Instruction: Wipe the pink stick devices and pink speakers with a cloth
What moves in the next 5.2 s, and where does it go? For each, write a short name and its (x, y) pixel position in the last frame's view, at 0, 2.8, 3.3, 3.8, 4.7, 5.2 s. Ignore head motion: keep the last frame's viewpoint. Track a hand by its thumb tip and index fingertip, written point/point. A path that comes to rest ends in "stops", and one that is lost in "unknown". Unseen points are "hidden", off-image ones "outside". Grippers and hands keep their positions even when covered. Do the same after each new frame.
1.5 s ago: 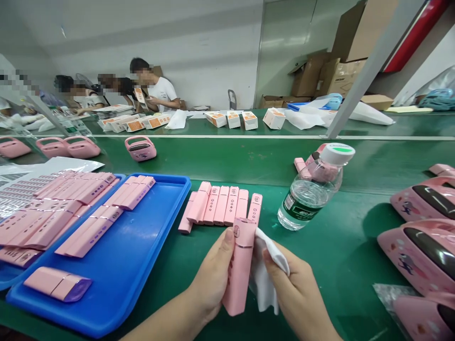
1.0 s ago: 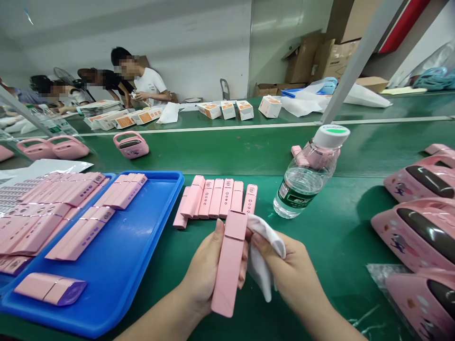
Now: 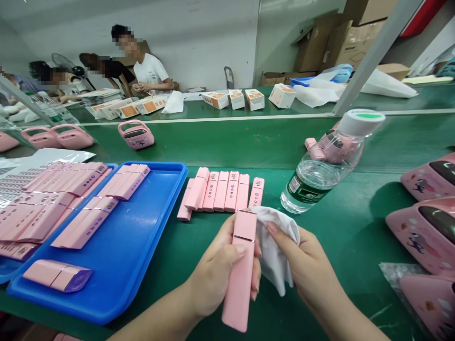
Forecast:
white cloth: (276, 248) outside (237, 141) (240, 159) (163, 218) (285, 211)
pink stick device: (240, 270) (134, 143) stops
pink stick device: hidden hidden hidden (137, 165) (163, 208) (186, 246)
pink speaker with handle: hidden outside (227, 147) (234, 152) (246, 150) (246, 150)
left hand: (247, 242)/(255, 229) (186, 136)/(186, 131) unknown
right hand: (267, 223)/(265, 238) outside (220, 120)/(226, 121) (231, 140)/(235, 139) (159, 258)/(166, 204) (329, 178)/(320, 175)

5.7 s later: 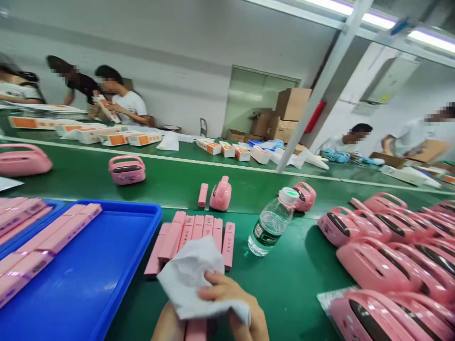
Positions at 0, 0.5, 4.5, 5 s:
white cloth: (193, 277) (173, 297) hidden hidden
pink stick device: (196, 328) (205, 303) (184, 236) (188, 235)
left hand: (206, 272)/(216, 296) (217, 271)/(222, 300) (200, 229)/(195, 222) (48, 278)/(35, 272)
right hand: (222, 308)/(208, 301) (218, 267)/(211, 289) unknown

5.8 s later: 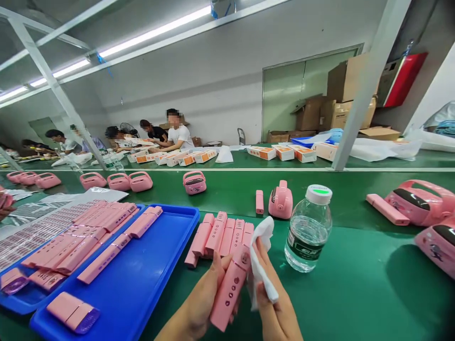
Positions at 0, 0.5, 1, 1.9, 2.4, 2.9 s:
white cloth: (262, 260) (262, 261) (226, 267) (265, 279) (237, 250) (266, 282)
pink stick device: (231, 287) (226, 285) (229, 286) (233, 289) (228, 310) (219, 283)
left hand: (221, 248)/(247, 258) (224, 254)/(241, 277) (221, 254)/(233, 269) (233, 261)/(247, 287) (225, 258)/(253, 283) (207, 249)/(236, 273)
right hand: (253, 285)/(247, 249) (265, 263)/(254, 246) (231, 314)/(217, 284) (271, 264)/(249, 268) (238, 314)/(227, 276) (294, 256)/(277, 269)

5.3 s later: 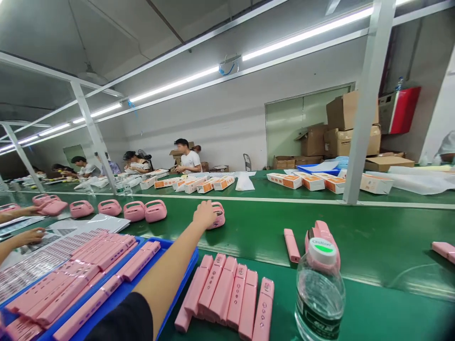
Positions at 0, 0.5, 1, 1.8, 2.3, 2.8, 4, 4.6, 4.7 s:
pink speaker with handle: (215, 216) (211, 222) outside outside outside outside outside outside outside
left hand: (218, 212)/(214, 206) (213, 208)/(210, 207) (192, 312)/(183, 317) outside outside outside outside outside outside

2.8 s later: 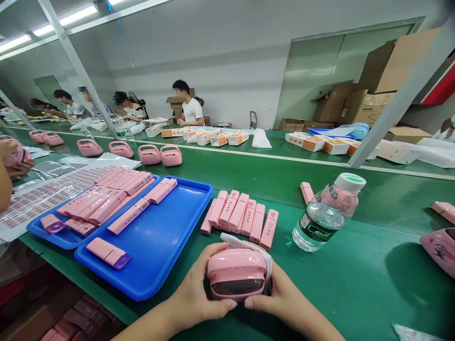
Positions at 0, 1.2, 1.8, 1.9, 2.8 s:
white cloth: (252, 249) (253, 252) (255, 254) (256, 255) (269, 253)
pink speaker with handle: (237, 275) (237, 274) (241, 288) (242, 289) (251, 293)
left hand: (230, 306)/(224, 247) (231, 300)/(227, 249) (226, 318)/(229, 268) (226, 319)/(229, 266) (252, 338)/(238, 266)
right hand: (247, 307)/(243, 249) (244, 303)/(244, 241) (252, 314)/(253, 254) (253, 313)/(252, 255) (273, 260)/(263, 266)

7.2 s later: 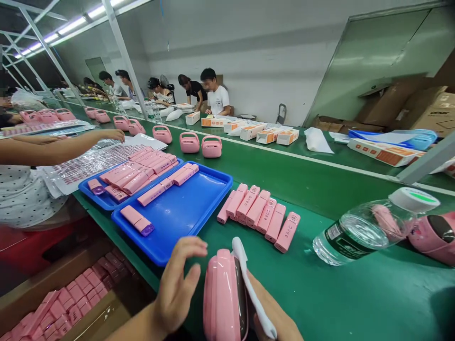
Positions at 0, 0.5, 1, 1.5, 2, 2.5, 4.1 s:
white cloth: (249, 284) (261, 301) (277, 324) (275, 303) (273, 286) outside outside
pink speaker with handle: (225, 298) (219, 304) (215, 316) (215, 296) (237, 297) (247, 336) (242, 336)
left hand: (202, 270)/(216, 263) (190, 250)/(217, 260) outside/(211, 267) (204, 306)/(224, 274) (220, 296)/(238, 279) outside/(239, 303) (227, 338)/(241, 272)

